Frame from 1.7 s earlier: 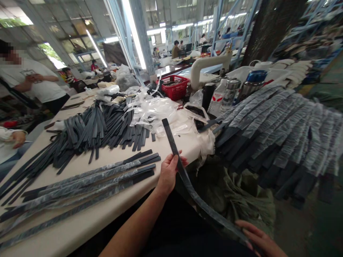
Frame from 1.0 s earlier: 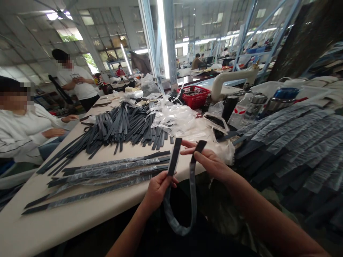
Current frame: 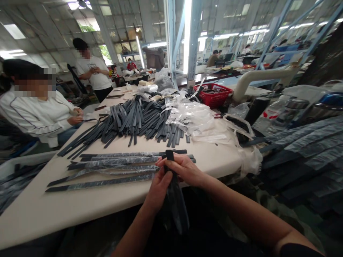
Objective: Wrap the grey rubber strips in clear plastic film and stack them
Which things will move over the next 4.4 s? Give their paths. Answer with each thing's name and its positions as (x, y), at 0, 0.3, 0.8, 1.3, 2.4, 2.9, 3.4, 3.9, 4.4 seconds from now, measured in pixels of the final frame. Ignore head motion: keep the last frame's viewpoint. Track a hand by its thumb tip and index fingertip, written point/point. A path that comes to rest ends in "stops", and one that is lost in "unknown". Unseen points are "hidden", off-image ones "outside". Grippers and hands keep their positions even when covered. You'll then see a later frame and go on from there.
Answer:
grey rubber strip in clear film: (180, 218) (175, 218) (150, 166) (144, 163) (148, 164) (148, 164) (148, 164) hidden hidden
grey rubber strip: hidden hidden hidden hidden hidden (210, 175) (259, 203) (285, 198) (259, 189)
clear plastic film sleeve: hidden hidden hidden hidden (218, 140) (218, 140) (218, 140) (224, 143) (221, 174)
left hand: (173, 173)/(179, 168) (186, 189)/(191, 200) (87, 168)/(96, 166) (85, 151)/(77, 150) (174, 128)/(173, 135) unknown
right hand: (167, 159)/(160, 166) (177, 152)/(172, 161) (208, 132)/(203, 134) (192, 146)/(190, 138) (202, 146)/(196, 145) (212, 117)/(208, 116) outside (280, 180)/(265, 184) (253, 174)/(241, 179)

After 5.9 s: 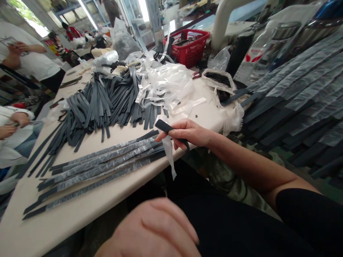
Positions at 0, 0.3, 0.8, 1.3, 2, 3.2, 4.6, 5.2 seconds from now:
grey rubber strip: (181, 139) (185, 140) (195, 150) (210, 148) (189, 148) (200, 165) (159, 171) (166, 180)
clear plastic film sleeve: (169, 151) (171, 149) (176, 150) (164, 123) (157, 125) (165, 132) (106, 112) (118, 160)
right hand: (168, 133)/(160, 141) (173, 132)/(164, 141) (175, 139)/(166, 144) (197, 135)/(189, 142) (187, 150)/(188, 158) (202, 169)/(202, 179) (181, 183)/(172, 186) (181, 185)/(188, 193)

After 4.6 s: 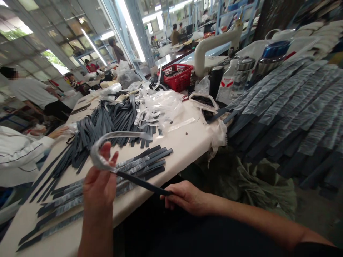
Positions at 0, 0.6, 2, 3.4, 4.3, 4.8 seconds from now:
grey rubber strip: (147, 186) (163, 197) (160, 192) (159, 241) (161, 241) (105, 181)
clear plastic film sleeve: (105, 138) (117, 177) (129, 174) (159, 241) (161, 241) (92, 188)
left hand: (115, 165)/(111, 162) (133, 191)/(135, 189) (156, 194)/(161, 189) (146, 193)/(155, 188) (136, 204)/(147, 203) (11, 201)/(26, 191)
right hand: (170, 198)/(163, 202) (175, 202)/(183, 211) (175, 200)/(163, 202) (149, 161)/(142, 166) (169, 139)/(164, 142) (152, 138)/(154, 136)

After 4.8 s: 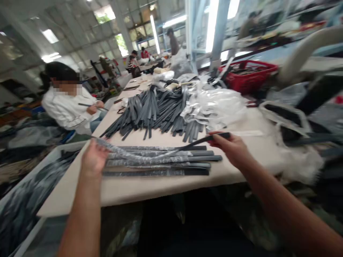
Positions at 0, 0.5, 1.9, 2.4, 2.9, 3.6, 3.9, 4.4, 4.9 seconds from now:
grey rubber strip: (155, 158) (164, 156) (164, 156) hidden hidden hidden hidden hidden hidden
clear plastic film sleeve: (145, 159) (164, 156) (164, 156) hidden hidden hidden hidden hidden hidden
grey rubber strip: hidden hidden (239, 179) outside (334, 211) (238, 174) (266, 179) (266, 195) (268, 192)
clear plastic film sleeve: (247, 133) (247, 133) (247, 133) (247, 133) (253, 138) (229, 166) (236, 164) (246, 167) (250, 155)
left hand: (94, 142)/(102, 138) (172, 130)/(169, 131) unknown
right hand: (215, 137)/(213, 135) (222, 154)/(216, 152) (275, 114)/(264, 111) outside (334, 193)/(302, 194) (241, 176)/(233, 172) (261, 177)/(241, 174) (267, 189)/(243, 182) (270, 182)/(245, 180)

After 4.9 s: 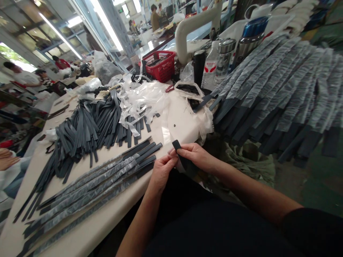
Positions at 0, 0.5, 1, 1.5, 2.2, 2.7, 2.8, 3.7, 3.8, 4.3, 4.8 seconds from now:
grey rubber strip: (182, 157) (189, 150) (181, 161) (180, 160) (192, 175) (199, 181) (200, 183) (197, 182) stops
clear plastic film sleeve: (167, 136) (166, 131) (165, 141) (169, 147) (173, 140) (176, 140) (182, 139) (185, 143) (186, 142) (186, 137) (187, 136)
left hand: (178, 157)/(179, 156) (174, 155)/(173, 159) (168, 148)/(167, 152) (176, 155)/(178, 157) (187, 163)/(190, 164) (194, 169)/(195, 170) (197, 172)/(199, 174) (200, 182)/(202, 184) (199, 181)/(201, 181) (198, 176)/(200, 176) (197, 171)/(197, 171)
right hand: (177, 150)/(171, 156) (183, 147)/(179, 154) (180, 164)/(179, 171) (178, 162)/(178, 170) (198, 186)/(195, 190) (204, 189)/(200, 197) (203, 188)/(200, 196) (201, 191)/(197, 199) (201, 193)/(196, 199) stops

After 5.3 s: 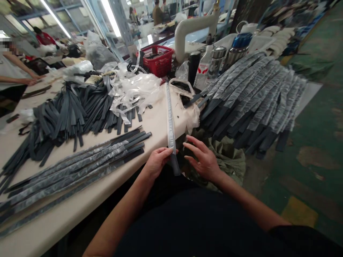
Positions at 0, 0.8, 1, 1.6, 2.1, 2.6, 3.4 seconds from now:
grey rubber strip: (176, 168) (171, 170) (177, 170) (160, 192) (138, 210) (125, 165) (115, 199)
clear plastic film sleeve: (171, 128) (171, 130) (174, 138) (153, 188) (138, 210) (129, 208) (115, 204)
left hand: (174, 148)/(175, 151) (172, 154)/(176, 156) (171, 143)/(181, 148) (139, 130)/(144, 125) (138, 182)/(148, 179) (128, 167)/(139, 164) (114, 167)/(126, 165)
right hand: (185, 156)/(181, 146) (171, 166)/(166, 167) (176, 168)/(167, 167) (174, 156)/(169, 165) (152, 113)/(146, 116) (119, 162)/(114, 167) (110, 159)/(107, 163)

